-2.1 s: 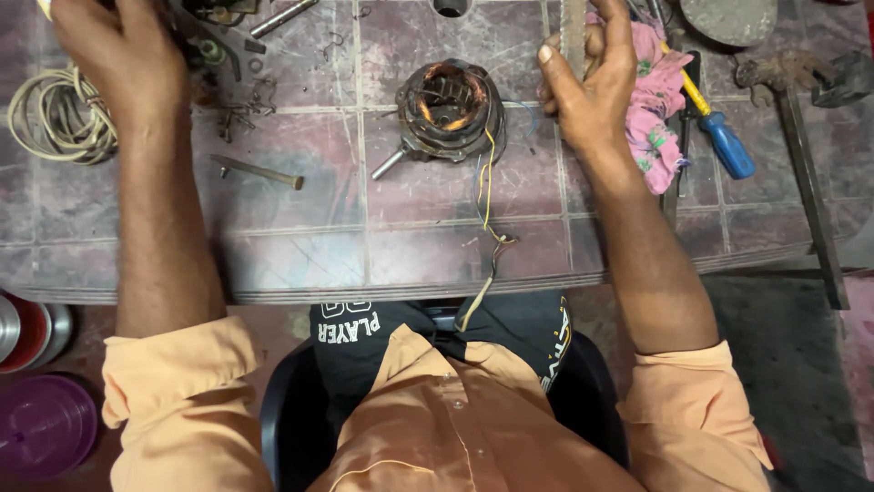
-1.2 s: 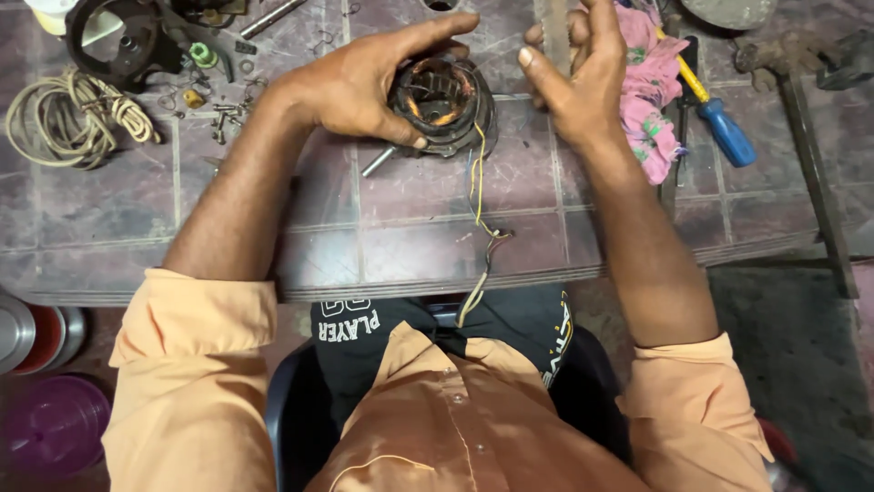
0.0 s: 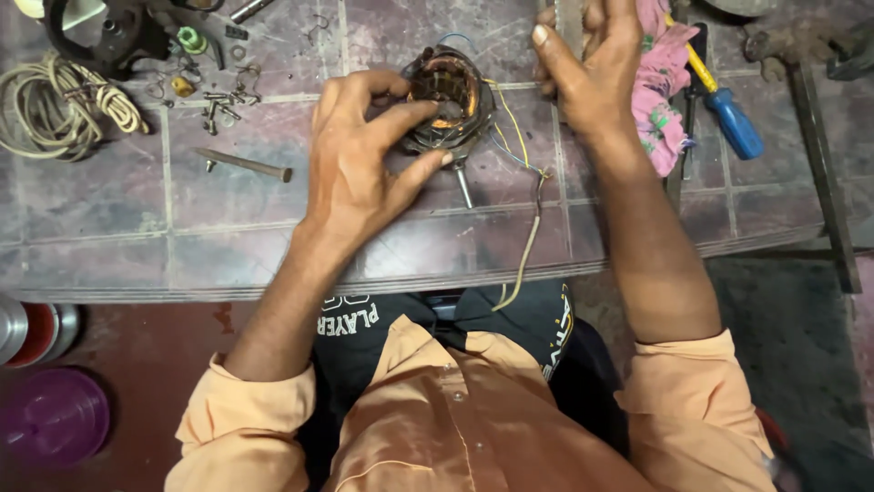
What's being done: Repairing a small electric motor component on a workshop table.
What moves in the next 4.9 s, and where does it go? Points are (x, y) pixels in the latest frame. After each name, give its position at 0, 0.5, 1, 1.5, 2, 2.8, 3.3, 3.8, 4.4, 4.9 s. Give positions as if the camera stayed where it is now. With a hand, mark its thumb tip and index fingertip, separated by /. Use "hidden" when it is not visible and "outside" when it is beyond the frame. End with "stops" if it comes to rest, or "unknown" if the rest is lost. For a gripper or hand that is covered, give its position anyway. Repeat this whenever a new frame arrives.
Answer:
motor stator with copper windings: (444, 101) (446, 103) (446, 103) (446, 103) (446, 103) (448, 102) (421, 108) (437, 91) (460, 108) (461, 98)
flat rusty metal blade: (569, 23) (567, 18) (559, 20) (551, 42) (524, 36) (483, 30) stops
white cable with yellow and blue leads: (541, 175) (541, 175) (541, 175) (541, 175) (541, 175) (592, 96) (604, 139) (593, 146) (605, 201) (610, 165)
black insulating sleeve: hidden hidden hidden hidden hidden (494, 31) (502, 87) (515, 94) (531, 101) (526, 57)
left hand: (439, 158)/(429, 103) (379, 111)/(373, 110) (404, 139)/(356, 81) (432, 159)/(408, 117) (474, 223)/(411, 84) (499, 198)/(439, 90) (272, 89)/(174, 17) (388, 14)/outside (406, 61)/(384, 94) (404, 52)/(382, 81)
right hand: (536, 29)/(571, 3) (540, 35)/outside (539, 33)/outside (527, 52)/(545, 27) (549, 65)/(573, 20) (569, 76)/(549, 41) (577, 121)/(566, 77) (579, 112)/(569, 41) (554, 140)/(559, 143) (561, 79)/(565, 90)

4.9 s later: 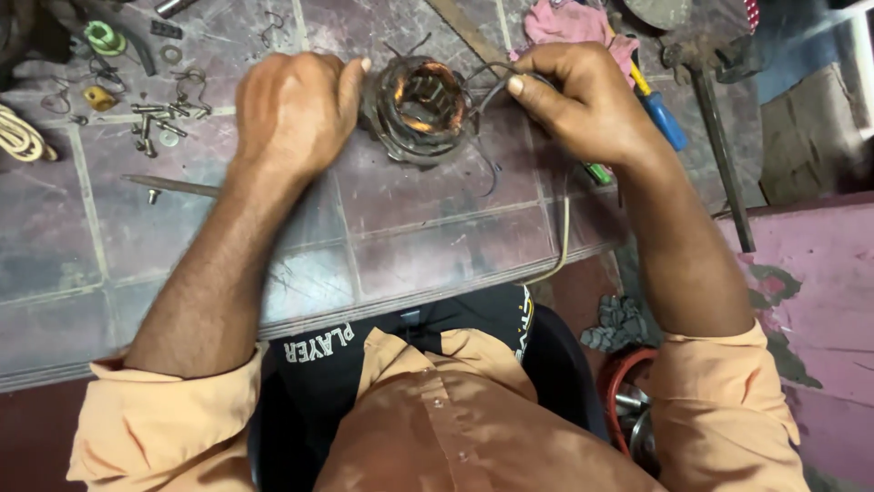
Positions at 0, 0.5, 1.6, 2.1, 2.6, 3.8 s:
motor stator with copper windings: (421, 109) (386, 84) (358, 70) (362, 50) (368, 27) (350, 83)
white cable with yellow and blue leads: (568, 171) (574, 187) (499, 246) (496, 259) (729, 347) (483, 161)
black insulating sleeve: (492, 72) (473, 102) (458, 133) (425, 143) (420, 124) (420, 124)
left hand: (363, 64)/(337, 92) (315, 23)/(294, 49) outside unknown
right hand: (517, 92)/(520, 102) (563, 207)/(536, 141) (517, 275)/(503, 281) (523, 289)/(511, 295) (783, 381)/(765, 362) (614, 186)/(598, 158)

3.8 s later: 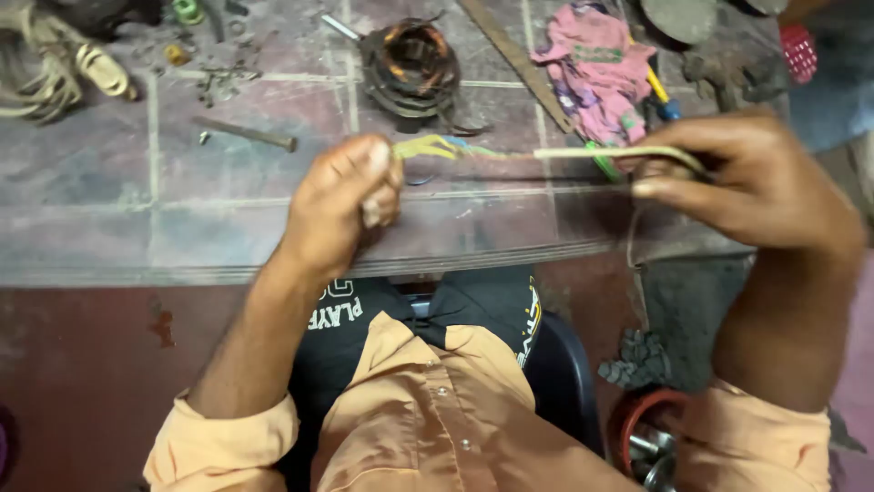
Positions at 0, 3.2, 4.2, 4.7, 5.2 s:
motor stator with copper windings: (411, 71) (411, 71) (503, 75) (496, 63) (496, 63)
white cable with yellow and blue leads: (526, 153) (295, 19) stops
short blue wire piece: hidden (538, 198) (520, 146) (509, 114) (533, 208)
black insulating sleeve: (467, 130) (492, 157) (577, 138) (464, 26) hidden
left hand: (391, 158)/(400, 192) (406, 61)/outside (508, 169)/(521, 55) (484, 30)/(472, 59) outside
right hand: (645, 195)/(631, 167) (579, 157)/(553, 168) (601, 152)/(584, 155) (518, 153)/(503, 162) (557, 163)/(540, 172)

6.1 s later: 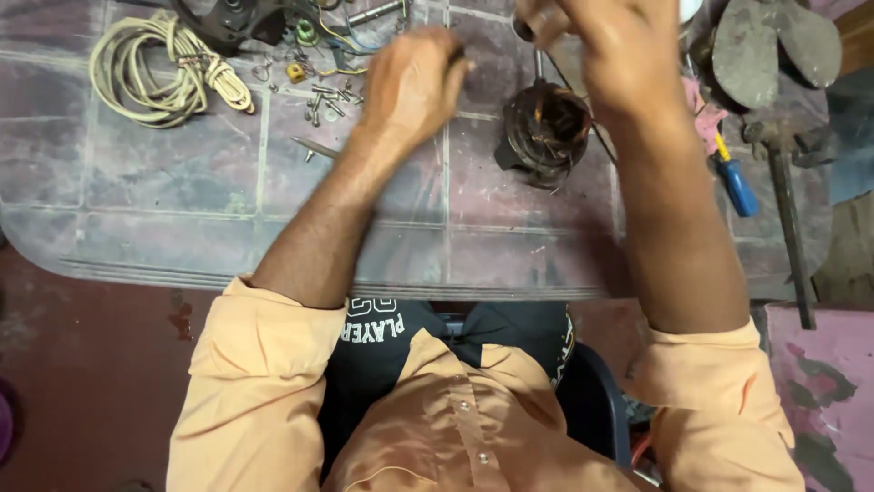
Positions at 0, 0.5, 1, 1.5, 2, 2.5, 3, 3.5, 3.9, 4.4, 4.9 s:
motor stator with copper windings: (545, 133) (545, 133) (561, 139) (555, 136) stops
black insulating sleeve: (548, 188) (548, 188) (548, 188) (548, 188) (546, 185) (546, 189) (557, 231) (538, 76) (477, 69) (404, 61) (334, 53)
right hand: outside (622, 184)/(633, 172) (573, 169)/(579, 176) (565, 238)/(563, 235) (522, 189)/(544, 196) (512, 205)/(534, 195) (533, 264)/(549, 278) (551, 78)/(544, 91) (431, 21)/(440, 36) (655, 63)/(646, 87) (611, 80)/(613, 72)

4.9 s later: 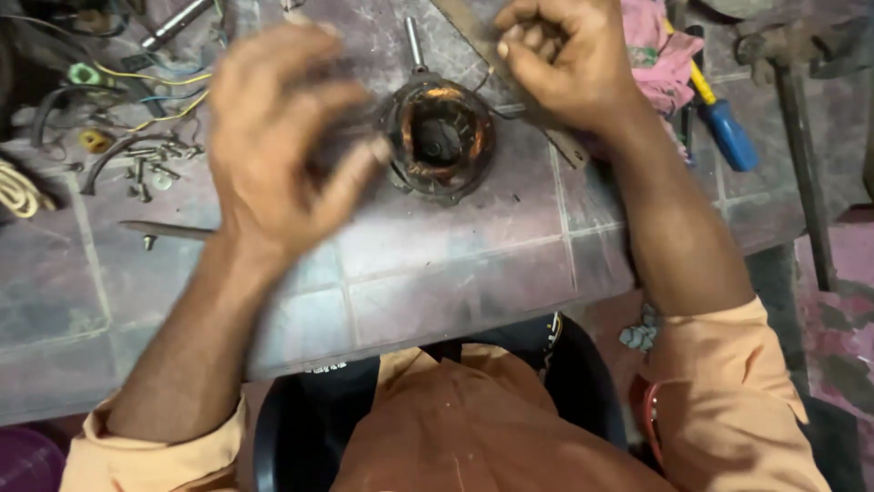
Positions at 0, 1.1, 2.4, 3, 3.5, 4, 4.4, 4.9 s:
motor stator with copper windings: (437, 138) (432, 96) (397, 97) (393, 102) (394, 106) (392, 106) (390, 101) (396, 124)
left hand: (379, 130)/(348, 87) (422, 156)/(412, 153) (296, 68)/(294, 59) (224, 29)/outside (358, 135)/(356, 116) (329, 97)/(328, 95) (310, 84)/(314, 85) (318, 94)/(322, 93)
right hand: (508, 41)/(508, 31) (467, 123)/(445, 49) (424, 159)/(418, 11) (436, 139)/(431, 31) (447, 108)/(437, 84) (460, 78)/(463, 68) (462, 75)/(466, 64) (456, 67)/(451, 53)

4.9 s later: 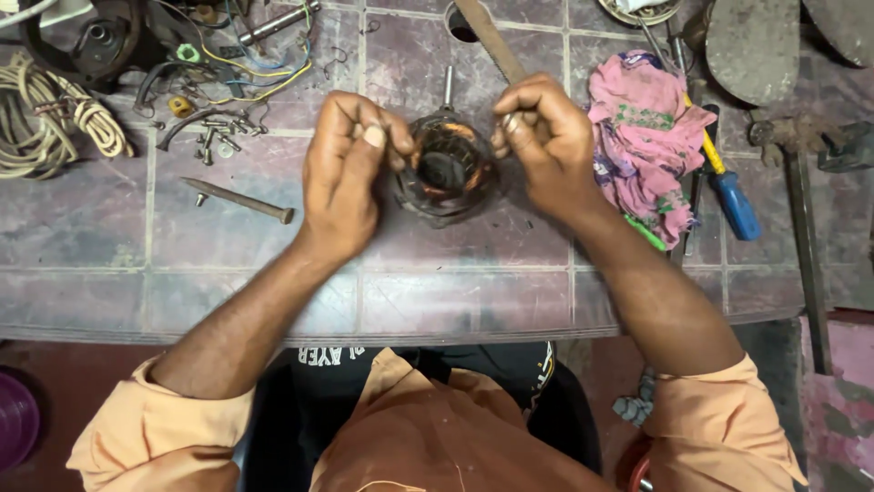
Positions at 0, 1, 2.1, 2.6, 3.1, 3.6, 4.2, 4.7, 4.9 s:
motor stator with copper windings: (444, 167) (441, 177) (449, 176) (440, 179) (440, 177) (451, 179) (464, 168) stops
claw hammer: (802, 195) (802, 195) (802, 195) (802, 195) (802, 195) (802, 195) (799, 172) (861, 192) (795, 195)
left hand: (376, 132)/(379, 131) (297, 84)/(309, 100) (446, 242)/(446, 119) (451, 229)/(427, 94) (458, 228)/(406, 82) (444, 243)/(414, 71) (443, 260)/(428, 70) (449, 259)/(439, 86) (452, 251)/(444, 82)
right hand: (510, 118)/(508, 104) (425, 238)/(457, 83) (473, 221)/(484, 110) (475, 237)/(472, 88) (472, 239)/(476, 77) (522, 189)/(551, 59) (799, 213)/(818, 214) (839, 253)/(857, 248) (803, 232)/(821, 230)

